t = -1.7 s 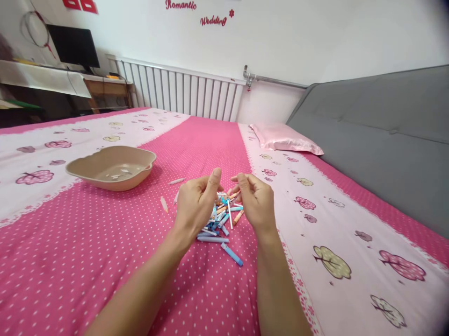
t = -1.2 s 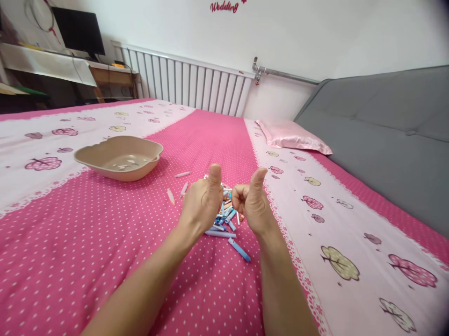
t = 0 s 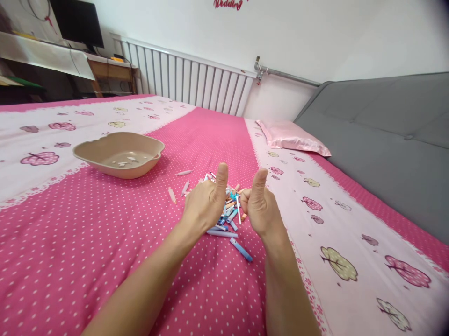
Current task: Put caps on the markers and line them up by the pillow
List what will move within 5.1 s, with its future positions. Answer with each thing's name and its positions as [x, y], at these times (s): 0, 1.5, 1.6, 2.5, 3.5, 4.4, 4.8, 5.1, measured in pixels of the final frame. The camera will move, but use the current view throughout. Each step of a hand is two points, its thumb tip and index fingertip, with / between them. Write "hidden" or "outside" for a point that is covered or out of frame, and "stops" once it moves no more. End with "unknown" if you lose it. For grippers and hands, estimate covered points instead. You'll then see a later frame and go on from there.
thin white pen refill: hidden hidden hidden hidden [252, 205] [252, 205] [249, 201] [237, 176]
left hand: [223, 166]/[220, 211] [230, 167]/[222, 216] [227, 167]/[222, 218] [225, 163]/[225, 214] [190, 233]/[193, 229] [185, 223]/[186, 220] [188, 225]/[188, 222] [190, 228]/[192, 224]
right hand: [259, 173]/[250, 215] [256, 172]/[246, 222] [258, 173]/[247, 223] [244, 181]/[249, 216] [218, 216]/[213, 213] [260, 203]/[255, 197] [262, 206]/[260, 205] [236, 189]/[237, 189]

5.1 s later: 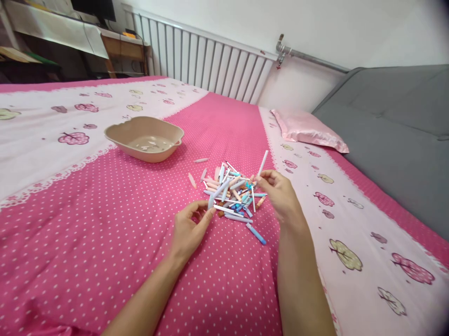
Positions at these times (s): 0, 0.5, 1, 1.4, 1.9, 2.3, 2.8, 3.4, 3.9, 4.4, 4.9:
thin white pen refill: [262, 164] [238, 173] [234, 176] [220, 189] [208, 189] stops
lavender pen barrel: hidden hidden hidden hidden hidden hidden hidden hidden hidden [174, 199] [148, 222]
pale blue pen section: hidden hidden hidden hidden hidden hidden hidden hidden hidden [185, 187] [174, 185]
pale blue pen section: hidden hidden hidden hidden hidden hidden hidden hidden hidden [196, 187] [178, 186]
right hand: [258, 177]/[258, 177] [227, 184]/[252, 150] [226, 189]/[242, 151] [240, 190]/[232, 177] [240, 223]/[240, 210] [239, 213]/[239, 207] [242, 195]/[243, 191] [238, 213]/[239, 185] [228, 195]/[223, 177] [223, 199]/[214, 192] [247, 191]/[240, 185]

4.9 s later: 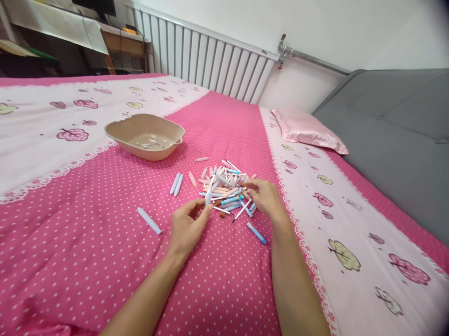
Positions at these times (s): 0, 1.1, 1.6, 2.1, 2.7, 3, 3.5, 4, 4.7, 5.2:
pale lavender pen grip section: [208, 199] [117, 172] [162, 183] [203, 198] [214, 213] [216, 211] [218, 212] [218, 213] [219, 214] [225, 218]
thin white pen refill: [210, 187] [109, 150] [163, 167] [208, 185] [229, 199] [229, 203] hidden hidden hidden hidden
turquoise gradient pen barrel: hidden hidden hidden [234, 176] [257, 188] [252, 194] [245, 199] [238, 201] [239, 201] [242, 201]
lavender pen barrel: [149, 220] [181, 191] [195, 191] stops
left hand: [212, 206]/[211, 204] [125, 181]/[126, 175] [165, 191]/[167, 189] [203, 207]/[205, 207] [217, 214]/[218, 213] [217, 215]/[219, 213] [218, 216]/[220, 213] [217, 216]/[221, 214] [219, 218]/[221, 215] [222, 222]/[233, 220]
right hand: [248, 190]/[241, 184] [170, 207]/[173, 199] [234, 173]/[232, 172] [244, 179]/[246, 175] [264, 189]/[267, 175] [257, 194]/[260, 178] [252, 198]/[253, 181] [245, 199]/[245, 183] [244, 199]/[243, 191] [248, 197]/[246, 188]

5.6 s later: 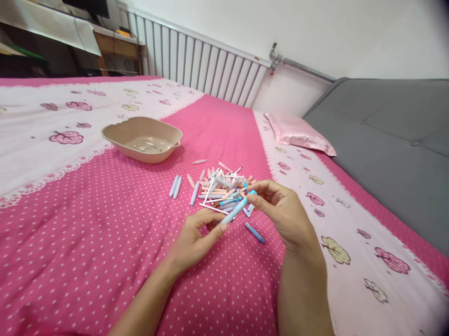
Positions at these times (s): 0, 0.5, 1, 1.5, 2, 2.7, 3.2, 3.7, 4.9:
pale lavender pen grip section: [227, 219] [227, 218] [226, 218] [226, 217] [226, 218] [224, 218] [223, 215] [223, 214] [213, 214]
turquoise gradient pen barrel: [242, 203] [243, 201] [242, 199] [242, 198] [242, 198] [239, 198] [236, 195] [233, 194] [221, 196]
left hand: [227, 224]/[232, 223] [227, 224]/[231, 220] [228, 223]/[230, 220] [228, 223]/[231, 221] [227, 223]/[231, 220] [225, 222]/[228, 221] [224, 220]/[229, 218] [225, 220]/[227, 226] [218, 216]/[209, 222]
right hand: [246, 196]/[248, 191] [246, 194]/[248, 181] [244, 197]/[241, 180] [240, 208]/[238, 177] [230, 201]/[233, 182] [226, 208]/[228, 183] [230, 208]/[224, 181] [224, 209]/[224, 185] [211, 208]/[208, 191]

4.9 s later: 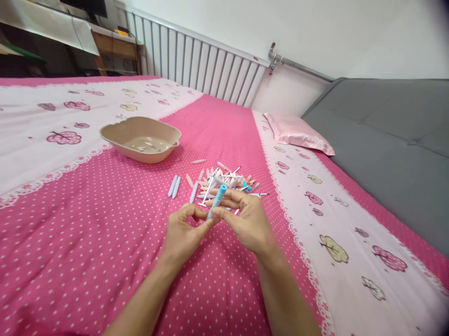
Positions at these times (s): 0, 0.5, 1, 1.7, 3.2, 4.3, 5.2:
pale lavender pen grip section: [211, 214] [206, 212] [194, 201] [197, 200] [206, 207] [212, 217] [214, 215]
turquoise gradient pen barrel: [219, 196] [214, 196] [193, 183] [196, 182] [208, 188] [225, 201] [229, 200]
left hand: [216, 215]/[207, 222] [210, 212]/[201, 222] [203, 205]/[197, 209] [205, 205]/[202, 205] [210, 211]/[208, 212] [215, 217]/[216, 217] [217, 218]/[218, 217]
right hand: [210, 208]/[207, 190] [206, 208]/[203, 194] [237, 195]/[231, 184] [235, 207]/[231, 201] [252, 185]/[250, 185] [245, 189]/[239, 180] [240, 191]/[233, 183]

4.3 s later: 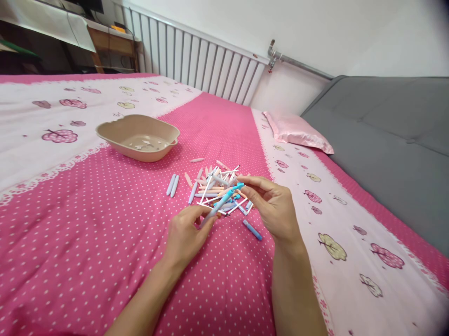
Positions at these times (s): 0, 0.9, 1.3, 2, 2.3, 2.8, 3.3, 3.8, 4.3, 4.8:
pale lavender pen grip section: [210, 216] [212, 214] [214, 214] [214, 213] [216, 212] [220, 211] [218, 214] [217, 214] [217, 217] [213, 217]
turquoise gradient pen barrel: [224, 200] [227, 198] [227, 198] [227, 196] [228, 195] [233, 193] [232, 194] [231, 192] [232, 195] [231, 196]
left hand: [214, 216]/[215, 216] [215, 217]/[216, 216] [216, 217]/[217, 215] [216, 218]/[219, 216] [216, 218]/[218, 216] [220, 218]/[223, 208] [217, 221]/[214, 221] [218, 221]/[214, 222] [219, 223]/[212, 225] [217, 222]/[216, 215]
right hand: [243, 188]/[238, 178] [238, 189]/[231, 181] [232, 191]/[229, 183] [233, 191]/[227, 181] [227, 196]/[225, 179] [235, 190]/[228, 183] [231, 191]/[228, 189] [226, 195]/[225, 191] [241, 183]/[236, 181] [241, 183]/[237, 183]

